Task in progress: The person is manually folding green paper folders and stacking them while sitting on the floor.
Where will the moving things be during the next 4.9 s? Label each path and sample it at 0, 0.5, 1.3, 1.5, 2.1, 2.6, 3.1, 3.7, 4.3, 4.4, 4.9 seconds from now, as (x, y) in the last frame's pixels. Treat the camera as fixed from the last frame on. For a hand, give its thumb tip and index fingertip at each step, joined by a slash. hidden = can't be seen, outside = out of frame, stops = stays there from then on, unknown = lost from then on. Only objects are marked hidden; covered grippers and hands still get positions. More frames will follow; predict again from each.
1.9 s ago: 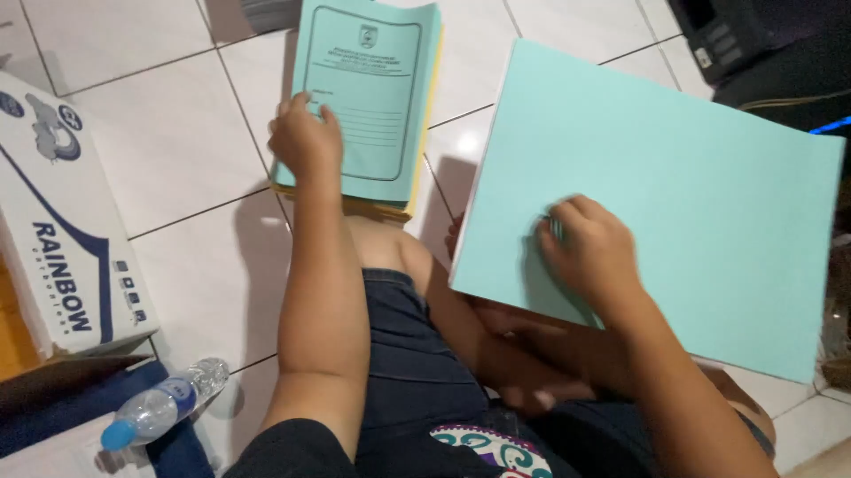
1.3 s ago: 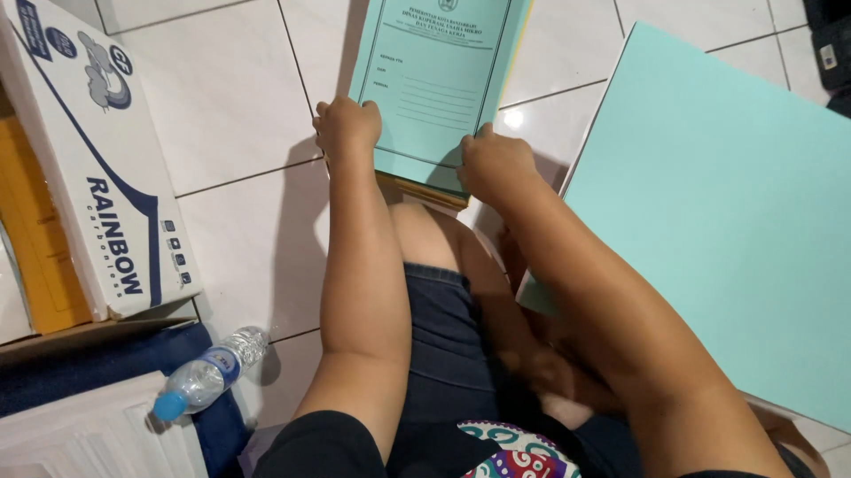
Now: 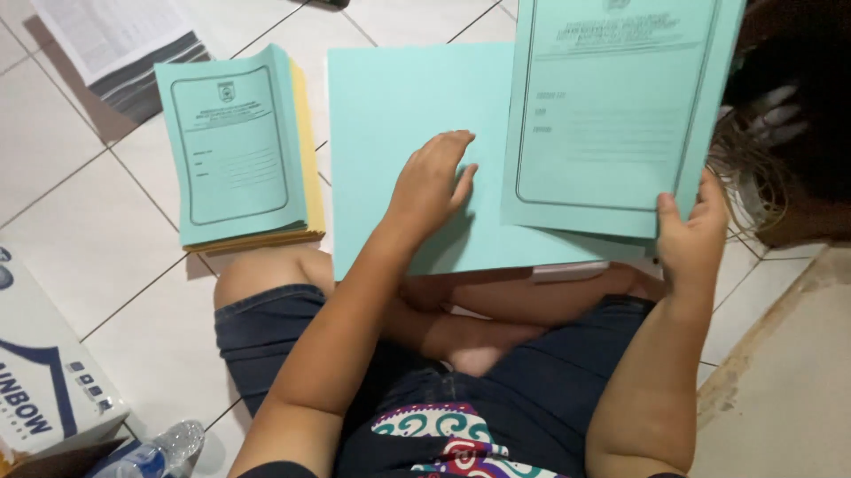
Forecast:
green printed paper folder: (616, 104) (582, 132) (575, 138) (576, 141) (571, 149) (568, 150) (574, 150) (573, 141) (499, 167) (498, 157) (495, 165)
left hand: (469, 170)/(470, 136) (510, 200)/(495, 150) (502, 226)/(490, 147) (504, 226)/(491, 148) (502, 226)/(492, 151) (501, 228)/(491, 151) (504, 233)/(493, 156) (476, 187)/(491, 164) (495, 239)/(505, 176) (506, 185)/(519, 139) (478, 149)/(486, 119)
right hand: (664, 202)/(687, 163) (642, 201)/(665, 168) (643, 209)/(655, 169) (644, 208)/(656, 169) (641, 222)/(658, 170) (643, 214)/(658, 183) (665, 212)/(658, 183) (533, 221)/(526, 183) (469, 262)/(474, 205) (461, 263)/(481, 239) (471, 233)/(479, 193)

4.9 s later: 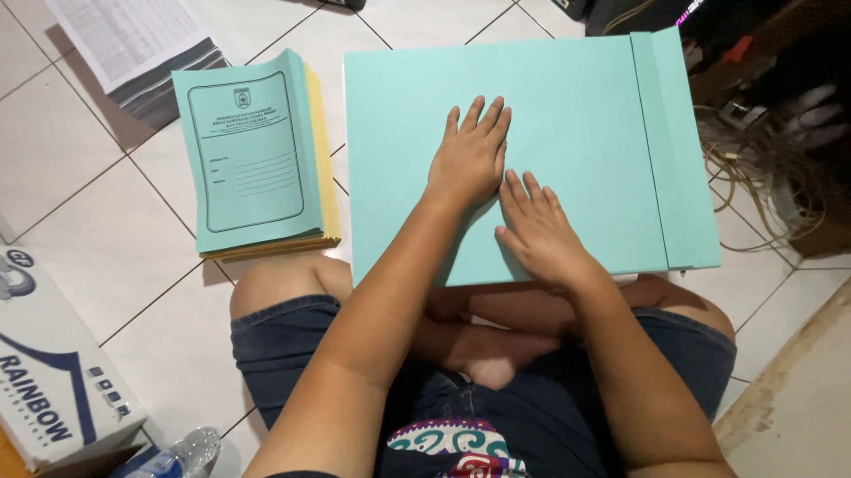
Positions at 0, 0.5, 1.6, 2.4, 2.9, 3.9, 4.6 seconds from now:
green printed paper folder: (519, 159) (513, 159) (508, 151) (517, 157) (503, 152) (498, 151) (484, 152)
left hand: (501, 143)/(509, 113) (487, 140)/(489, 106) (473, 128)/(482, 96) (473, 126)/(460, 87) (491, 143)/(498, 116) (501, 144)/(495, 108) (491, 136)/(475, 97)
right hand: (494, 229)/(502, 188) (496, 186)/(498, 140) (491, 258)/(507, 210) (470, 88)/(484, 45) (558, 194)/(593, 162) (625, 171)/(656, 137) (613, 64)/(626, 21)

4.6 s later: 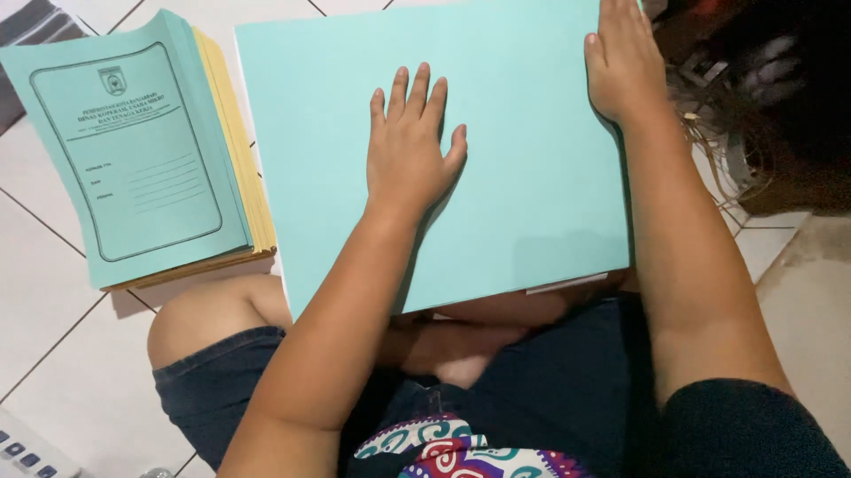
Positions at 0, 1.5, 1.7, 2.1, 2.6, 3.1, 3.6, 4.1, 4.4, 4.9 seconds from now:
green printed paper folder: (449, 143) (455, 146) (457, 155) (453, 157) (461, 147) (478, 150) (467, 150) (472, 166) (467, 150) (454, 153)
left hand: (459, 127)/(438, 80) (474, 59)/(435, 10) (475, 62)/(440, 13) (471, 64)/(437, 13) (503, 135)/(481, 75) (441, 277)/(419, 218) (434, 274)/(410, 214) (436, 283)/(410, 223) (478, 250)/(445, 188) (457, 51)/(422, 3)
right hand: (592, 37)/outside (615, 156)/(636, 104) (606, 77)/(625, 28) (599, 69)/(611, 18) (616, 170)/(639, 125) (581, 172)/(619, 129) (399, 101)/(407, 48) (574, 87)/(613, 55) (591, 187)/(630, 148) (587, 192)/(632, 147)

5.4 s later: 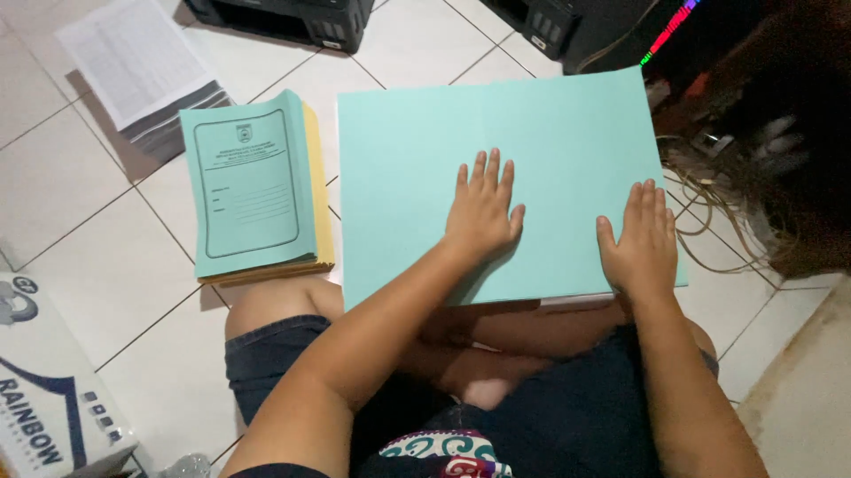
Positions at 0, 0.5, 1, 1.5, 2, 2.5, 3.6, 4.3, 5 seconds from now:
green printed paper folder: (505, 189) (486, 179) (486, 179) (486, 179) (486, 179) (486, 179) hidden hidden hidden
green printed paper folder: (250, 186) (250, 186) (226, 185) (232, 180) (170, 159) (587, 131) (583, 162) (573, 172) (574, 171)
left hand: (519, 207)/(504, 161) (325, 243)/(325, 225) (215, 243)/(181, 247) (195, 243)/(175, 238) (89, 258)/(79, 234) (465, 199)/(464, 172) (505, 240)/(493, 172) (505, 243)/(494, 175) (504, 247)/(492, 177)
right hand: (605, 220)/(643, 187) (564, 203)/(577, 203) (261, 255)/(277, 220) (269, 248)/(289, 230) (257, 212)/(286, 165) (659, 212)/(678, 173) (657, 242)/(664, 205) (653, 249)/(664, 202) (655, 238)/(661, 224)

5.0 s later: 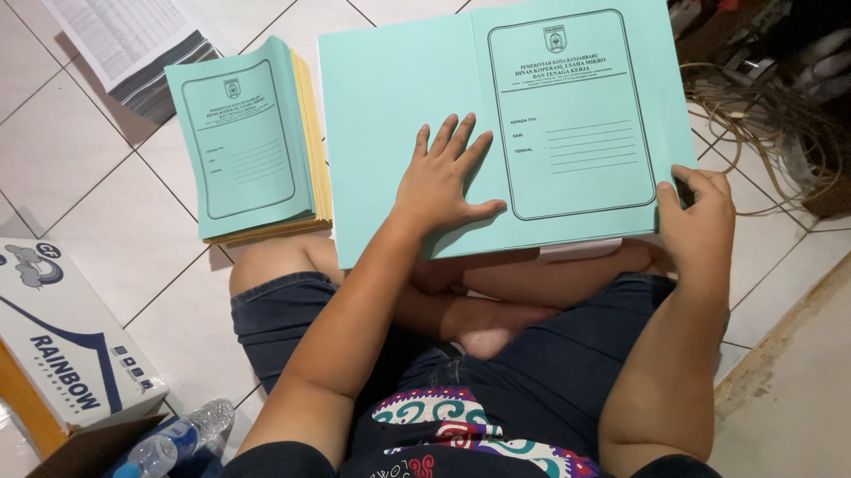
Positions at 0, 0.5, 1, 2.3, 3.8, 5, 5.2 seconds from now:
green printed paper folder: (578, 119) (585, 117) (521, 134) (496, 132) (482, 138) (474, 139) (473, 140)
left hand: (501, 207)/(487, 131) (503, 199)/(491, 138) (380, 139)/(406, 108) (466, 96)/(470, 65) (472, 103)/(473, 75) (471, 98)/(461, 60) (470, 96)/(457, 58)
right hand: (666, 189)/(675, 174) (588, 200)/(574, 180) (486, 218)/(489, 175) (482, 235)/(483, 188) (584, 168)/(623, 136) (608, 76)/(631, 34) (608, 76)/(629, 32)

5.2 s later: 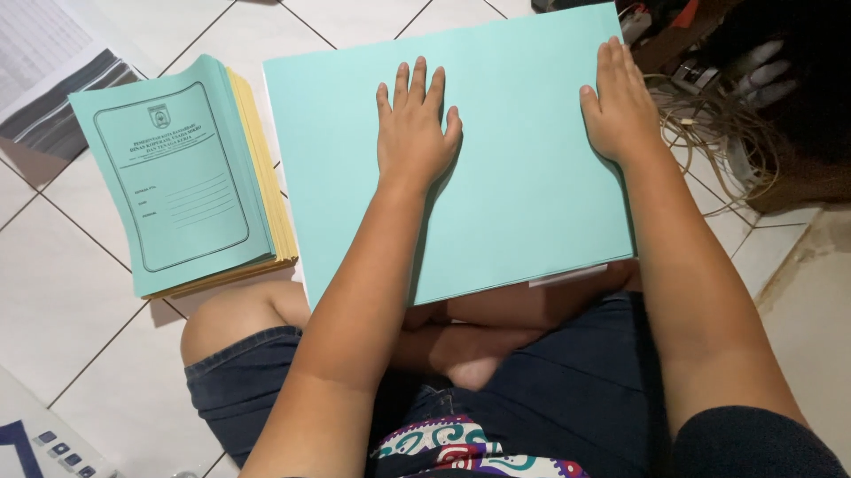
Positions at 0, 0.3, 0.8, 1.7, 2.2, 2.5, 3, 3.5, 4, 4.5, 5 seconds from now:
green printed paper folder: (455, 155) (455, 152) (446, 153) (455, 162) (463, 168) (454, 161) (465, 163) (472, 169) (482, 173) stops
left hand: (452, 110)/(436, 69) (452, 109)/(435, 68) (447, 107)/(429, 66) (471, 155)/(456, 113) (468, 175)/(458, 141) (443, 89)/(422, 60) (468, 128)/(432, 92) (481, 214)/(460, 169) (446, 207)/(432, 167) (446, 213)/(431, 171) (492, 228)/(479, 181)
right hand: (590, 87)/(607, 44) (592, 105)/(610, 59) (568, 49)/(584, 6) (598, 171)/(624, 132) (597, 174)/(624, 136) (593, 175)/(620, 137) (592, 174)/(619, 135) (590, 176)/(620, 137) (464, 185)/(454, 140) (446, 79)/(451, 38) (591, 151)/(614, 111)

